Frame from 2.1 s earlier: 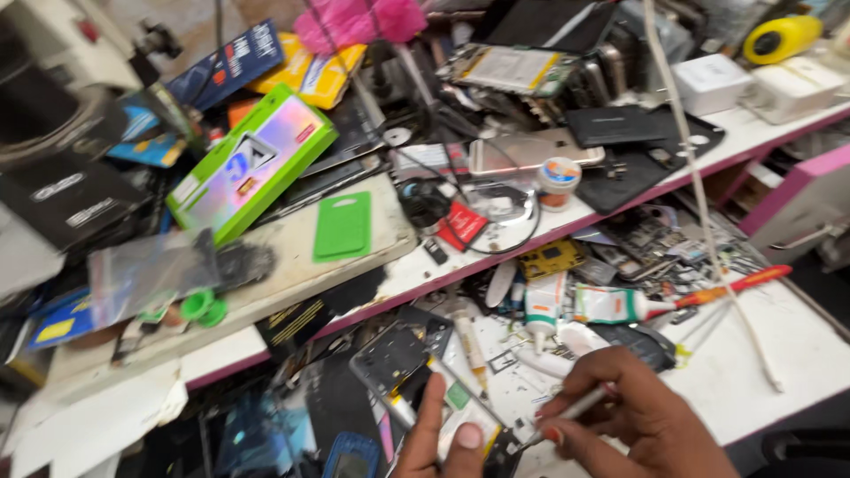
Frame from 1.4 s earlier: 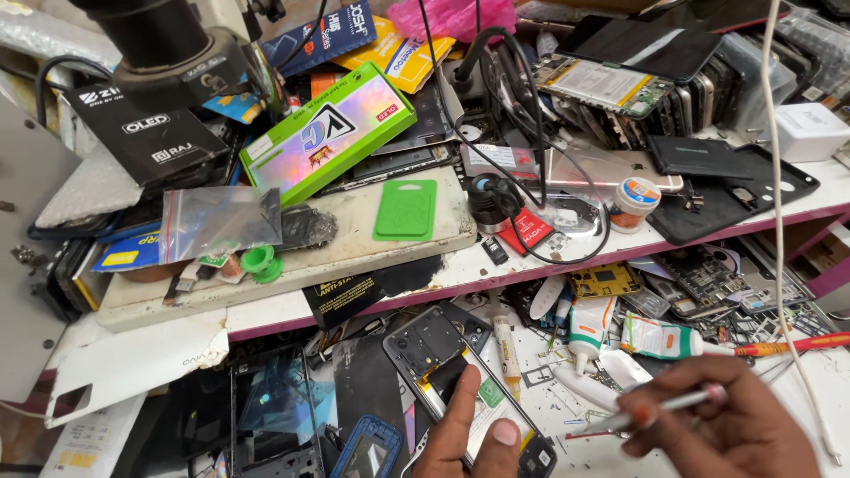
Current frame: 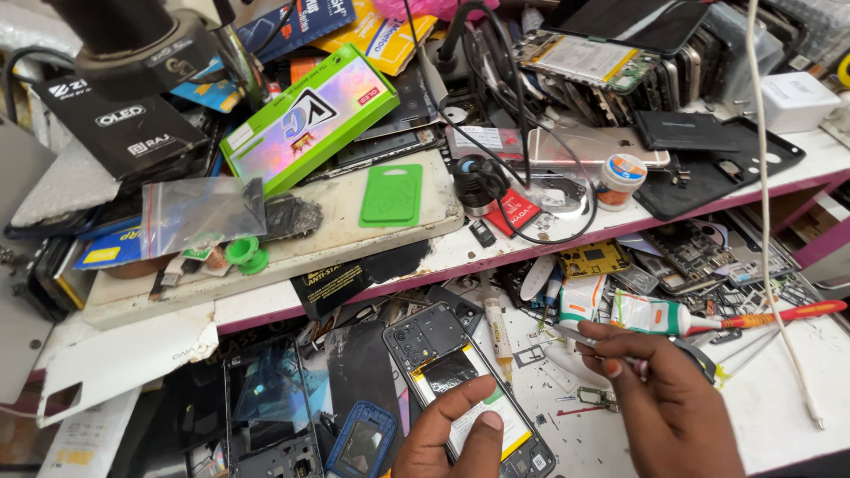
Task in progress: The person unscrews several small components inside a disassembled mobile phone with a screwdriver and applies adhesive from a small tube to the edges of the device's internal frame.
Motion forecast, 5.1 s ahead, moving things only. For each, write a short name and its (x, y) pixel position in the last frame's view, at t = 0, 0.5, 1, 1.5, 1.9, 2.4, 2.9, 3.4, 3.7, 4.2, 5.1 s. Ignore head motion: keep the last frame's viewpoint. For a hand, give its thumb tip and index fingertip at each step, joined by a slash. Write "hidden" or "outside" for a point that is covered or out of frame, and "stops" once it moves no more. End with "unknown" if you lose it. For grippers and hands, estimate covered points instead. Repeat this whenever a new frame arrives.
opened smartphone with exposed battery: (465, 394) (494, 396) (497, 397) (506, 395) (522, 400) (558, 424) (576, 432) (580, 443) (599, 455) (602, 457) (595, 462)
silver screwdriver with red cap: (591, 344) (649, 391) (647, 399) (644, 396) (673, 386) (713, 386) (712, 379) (698, 367) (707, 361) (700, 357) (681, 361)
left hand: (492, 414)/(486, 379) (532, 414)/(516, 383) (524, 408)/(516, 395) (532, 411)/(524, 398) (538, 406)/(486, 349) (553, 431)/(536, 378) (573, 441)/(554, 387) (584, 448)/(561, 402) (603, 470)/(582, 414) (601, 477)/(578, 415) (595, 471)/(572, 425)
right hand: (613, 364)/(599, 349) (698, 394)/(687, 369) (700, 399)/(682, 377) (647, 393)/(662, 364) (674, 394)/(737, 324) (696, 376)/(777, 343) (696, 376)/(770, 346) (675, 377)/(731, 344) (681, 355)/(720, 333) (681, 350)/(720, 329) (663, 358)/(696, 330)

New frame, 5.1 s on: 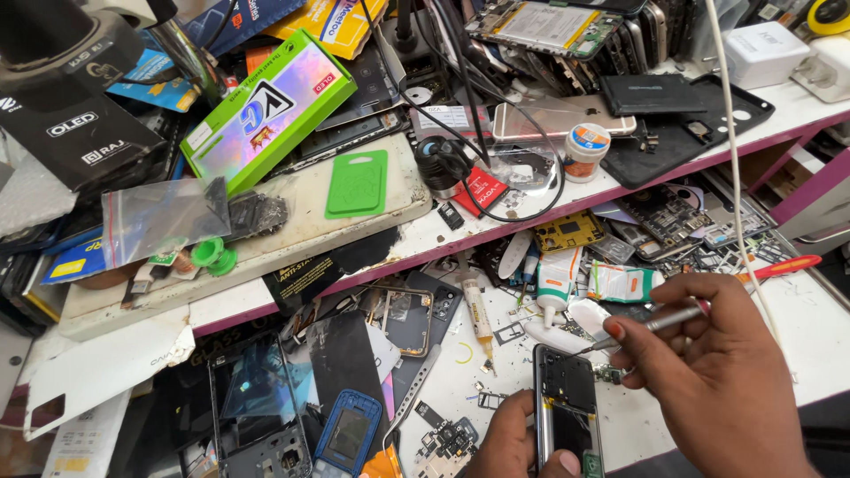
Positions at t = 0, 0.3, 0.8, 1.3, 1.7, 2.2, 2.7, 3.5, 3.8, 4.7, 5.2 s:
opened smartphone with exposed battery: (570, 433) (500, 400) (456, 398) (462, 390) (466, 382) (460, 382) (474, 386) (452, 386) (454, 386) (451, 388) (446, 384)
silver screwdriver with red cap: (644, 329) (623, 311) (577, 326) (604, 351) (597, 361) (609, 362) (609, 357) (623, 382) (610, 385) (585, 377) (596, 368)
left hand: (566, 443)/(549, 399) (497, 402)/(467, 360) (475, 399)/(413, 335) (499, 397)/(486, 366) (499, 398)/(494, 385) (503, 407)/(499, 389) (525, 413)/(506, 380) (428, 373)/(443, 341) (432, 379)/(445, 342) (438, 386)/(444, 350) (435, 390)/(434, 348)
right hand: (627, 328)/(658, 297) (643, 322)/(635, 312) (587, 338)/(589, 331) (661, 337)/(643, 336) (653, 348)/(632, 341) (633, 354)/(643, 340) (609, 376)/(636, 300) (617, 401)/(651, 318) (598, 404)/(625, 329) (575, 392)/(582, 340) (587, 381)/(602, 325)

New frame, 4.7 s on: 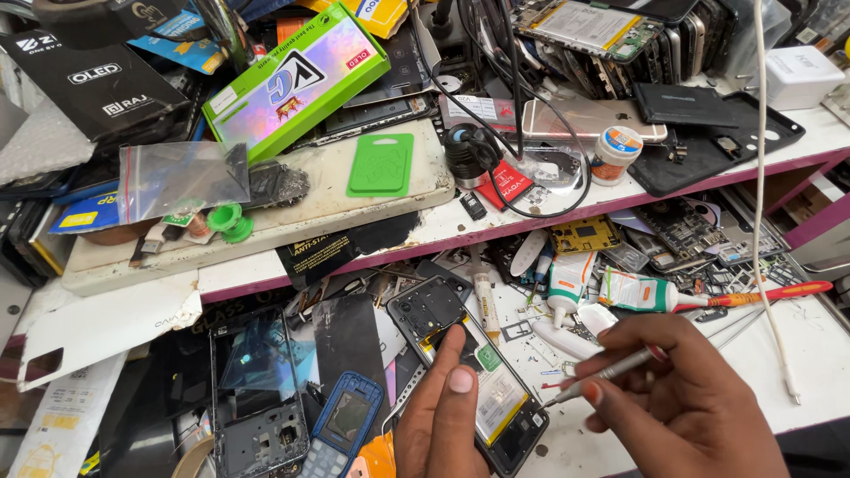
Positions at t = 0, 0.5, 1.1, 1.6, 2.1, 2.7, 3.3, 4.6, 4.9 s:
opened smartphone with exposed battery: (467, 374) (462, 369) (449, 366) (456, 369) (432, 364) (431, 369) stops
silver screwdriver with red cap: (604, 376) (617, 367) (654, 330) (657, 330) (625, 333) (635, 352) (674, 331) (629, 315) (635, 326)
left hand: (458, 370)/(460, 337) (454, 374)/(450, 333) (442, 371)/(434, 330) (470, 380)/(433, 324) (476, 387)/(410, 319) (477, 388)/(440, 334) (474, 384)/(455, 355) stops
right hand: (593, 390)/(604, 339) (607, 380)/(627, 325) (654, 323)/(672, 293) (662, 325)/(681, 293) (634, 337)/(643, 306) (636, 348)/(640, 304) (688, 334)/(693, 299) (648, 322)/(641, 309) (657, 322)/(654, 304)

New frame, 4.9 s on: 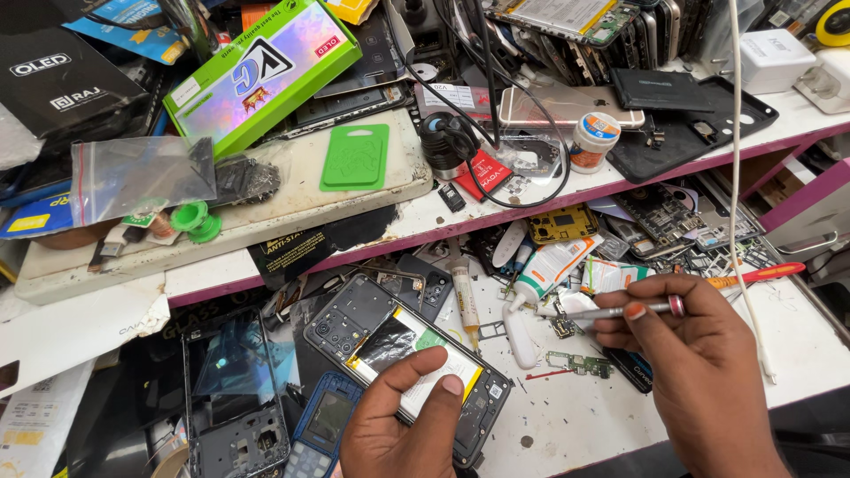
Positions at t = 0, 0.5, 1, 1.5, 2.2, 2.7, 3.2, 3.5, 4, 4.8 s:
opened smartphone with exposed battery: (408, 365) (405, 369) (405, 370) (406, 370) (407, 371) (422, 364) (481, 365) (482, 363) (468, 352) (460, 348)
silver screwdriver with red cap: (615, 312) (580, 334) (564, 341) (574, 326) (571, 328) (599, 328) (612, 344) (611, 346) (627, 338) (630, 345)
left hand: (451, 376)/(439, 353) (450, 382)/(434, 355) (450, 382)/(436, 355) (451, 381)/(436, 355) (452, 382)/(437, 355) (474, 380)/(460, 348) (534, 393)/(522, 359) (531, 390)/(525, 371) (531, 392)/(520, 372) (525, 395)/(518, 374)
right hand: (636, 307)/(633, 290) (593, 334)/(587, 315) (578, 340)/(571, 322) (592, 332)/(586, 316) (588, 332)/(582, 315) (635, 324)/(624, 297) (666, 322)/(634, 292) (666, 327)/(635, 294) (641, 348)/(680, 269) (620, 350)/(667, 278)

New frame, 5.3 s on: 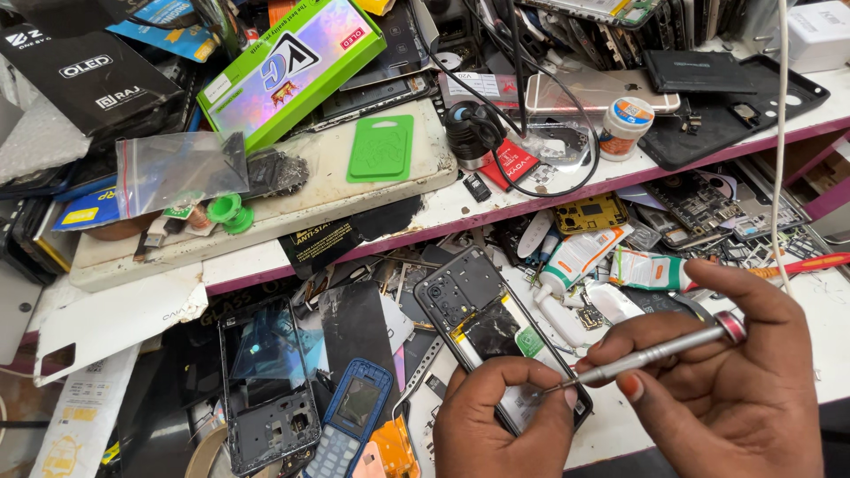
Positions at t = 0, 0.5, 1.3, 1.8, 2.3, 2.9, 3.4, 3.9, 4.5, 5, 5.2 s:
opened smartphone with exposed battery: (503, 345) (557, 377) (579, 395) (483, 349) (483, 353) (475, 352) (470, 353) (465, 353) (466, 350) (456, 350) (457, 351)
silver screwdriver with red cap: (651, 355) (707, 341) (702, 346) (675, 377) (647, 384) (604, 378) (599, 373) (601, 374) (617, 366) (642, 356) (635, 357)
left hand: (564, 397)/(549, 372) (601, 430)/(591, 410) (616, 451)/(608, 431) (519, 363)/(526, 359) (521, 365)/(526, 357) (517, 369)/(520, 358) (513, 371)/(515, 362) (509, 369)/(513, 362) (514, 369)/(514, 358) (496, 357)/(500, 354) (498, 360)/(500, 351)
right hand: (633, 376)/(700, 269) (683, 342)/(810, 269) (671, 348)/(783, 278) (645, 381)/(741, 308) (619, 393)/(701, 315) (597, 409)/(627, 338) (598, 397)/(611, 339) (589, 409)/(603, 335) (601, 390)/(665, 279) (621, 377)/(692, 275) (618, 381)/(680, 276)

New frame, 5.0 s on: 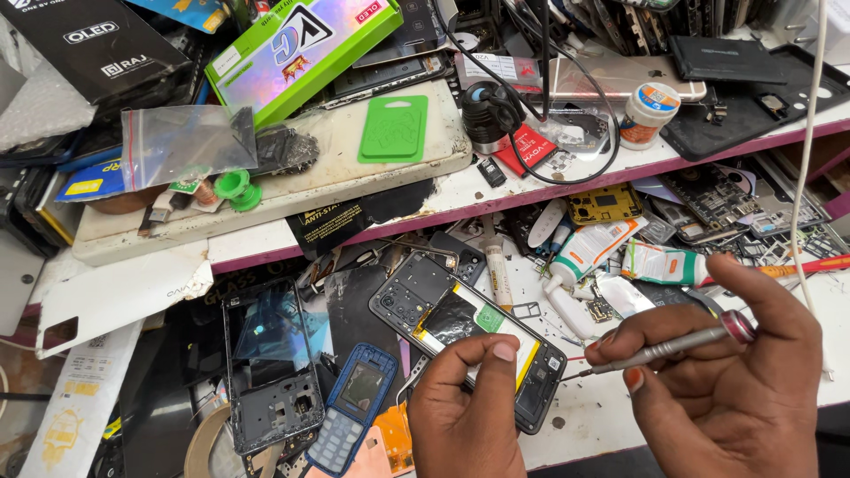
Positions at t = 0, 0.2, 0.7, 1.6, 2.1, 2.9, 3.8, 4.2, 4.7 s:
opened smartphone with exposed battery: (467, 337) (469, 338) (467, 338) (472, 340) (520, 345) (529, 351) (614, 385) (608, 390) (607, 399)
silver screwdriver with red cap: (661, 351) (654, 351) (627, 353) (630, 349) (677, 332) (674, 333) (758, 326) (731, 316) (732, 309)
left hand: (508, 345)/(512, 342) (510, 348)/(513, 340) (512, 350)/(514, 345) (528, 361)/(515, 343) (580, 382)/(567, 366) (579, 380)/(565, 360) (636, 463)/(654, 422) (623, 464)/(647, 427) (616, 466)/(648, 437)
right hand: (637, 370)/(720, 269) (634, 374)/(706, 270) (610, 378)/(627, 302) (610, 375)/(641, 288) (677, 335)/(729, 258) (652, 346)/(726, 266) (719, 313)/(734, 297) (688, 316)/(814, 249) (705, 317)/(767, 282)

